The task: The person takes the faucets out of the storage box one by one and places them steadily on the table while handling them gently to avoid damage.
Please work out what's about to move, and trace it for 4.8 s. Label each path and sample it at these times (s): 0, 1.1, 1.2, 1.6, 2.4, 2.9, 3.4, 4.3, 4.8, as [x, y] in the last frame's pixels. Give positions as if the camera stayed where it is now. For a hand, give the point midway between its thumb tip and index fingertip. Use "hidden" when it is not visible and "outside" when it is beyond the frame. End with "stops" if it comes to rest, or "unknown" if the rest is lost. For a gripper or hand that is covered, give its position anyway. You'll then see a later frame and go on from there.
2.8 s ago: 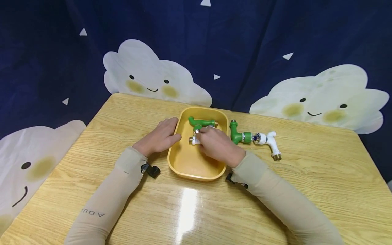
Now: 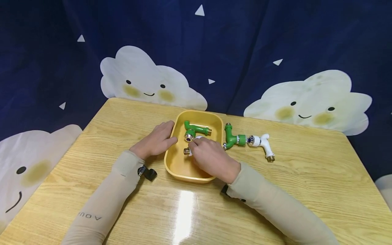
white plastic faucet: [190, 151] [195, 141] [195, 142] [197, 141] [202, 140] [203, 140] [208, 140] [218, 139] [224, 140]
right hand: [196, 149] [198, 154] [197, 153] [199, 152] [204, 153] [207, 153] [213, 154] [223, 155] [229, 156]

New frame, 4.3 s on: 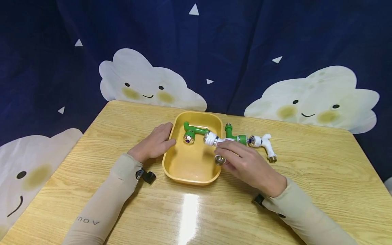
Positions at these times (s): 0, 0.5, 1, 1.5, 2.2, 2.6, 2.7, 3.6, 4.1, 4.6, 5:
white plastic faucet: [216, 141] [223, 142] [228, 139] [232, 138] [239, 135] [241, 134] [242, 135] [249, 138] [254, 137] [256, 136] [258, 134]
right hand: [222, 157] [228, 158] [233, 155] [237, 154] [243, 152] [245, 151] [246, 151] [255, 153] [260, 152] [261, 152] [263, 150]

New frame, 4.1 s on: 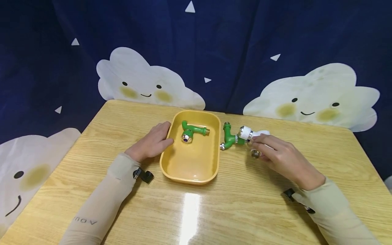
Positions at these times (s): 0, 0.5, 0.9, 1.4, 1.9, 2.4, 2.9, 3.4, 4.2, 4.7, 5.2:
white plastic faucet: [252, 135] [254, 135] [256, 133] [258, 132] [261, 129] [266, 128] [267, 128] [272, 133] [277, 133] [279, 134] [281, 135]
right hand: [258, 151] [259, 150] [261, 149] [261, 145] [266, 146] [270, 144] [272, 143] [275, 147] [282, 146] [285, 148] [286, 148]

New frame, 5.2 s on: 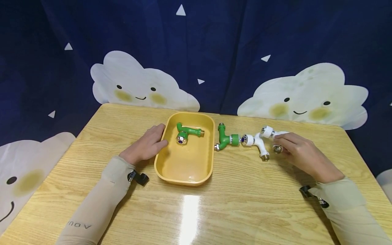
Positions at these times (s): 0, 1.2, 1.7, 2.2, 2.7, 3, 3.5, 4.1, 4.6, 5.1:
white plastic faucet: [274, 134] [276, 139] [276, 141] [277, 142] [277, 143] [276, 143] [277, 144] [272, 143] stops
right hand: [279, 147] [282, 149] [281, 152] [283, 154] [282, 155] [283, 156] [283, 155] [278, 149] [276, 140] [262, 137]

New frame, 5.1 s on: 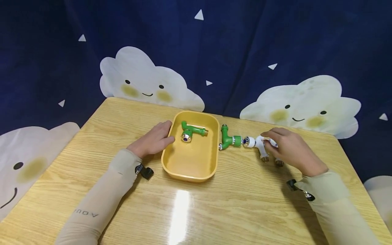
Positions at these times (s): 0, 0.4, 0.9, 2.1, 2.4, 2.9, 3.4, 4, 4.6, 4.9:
right hand: [264, 139] [252, 137] [236, 135] [209, 132] [203, 133] [198, 134] stops

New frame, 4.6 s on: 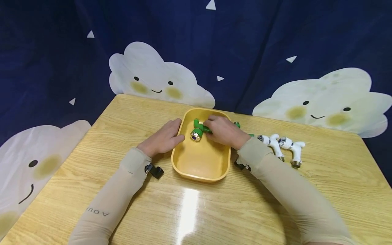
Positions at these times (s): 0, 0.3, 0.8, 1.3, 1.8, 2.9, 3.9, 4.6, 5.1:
green plastic faucet: [200, 128] [201, 130] [201, 130] [202, 130] [202, 130] [204, 125] [216, 123] [227, 126] [231, 128]
right hand: [208, 131] [208, 133] [209, 134] [209, 134] [210, 135] [211, 130] [221, 129] [232, 132] [233, 133]

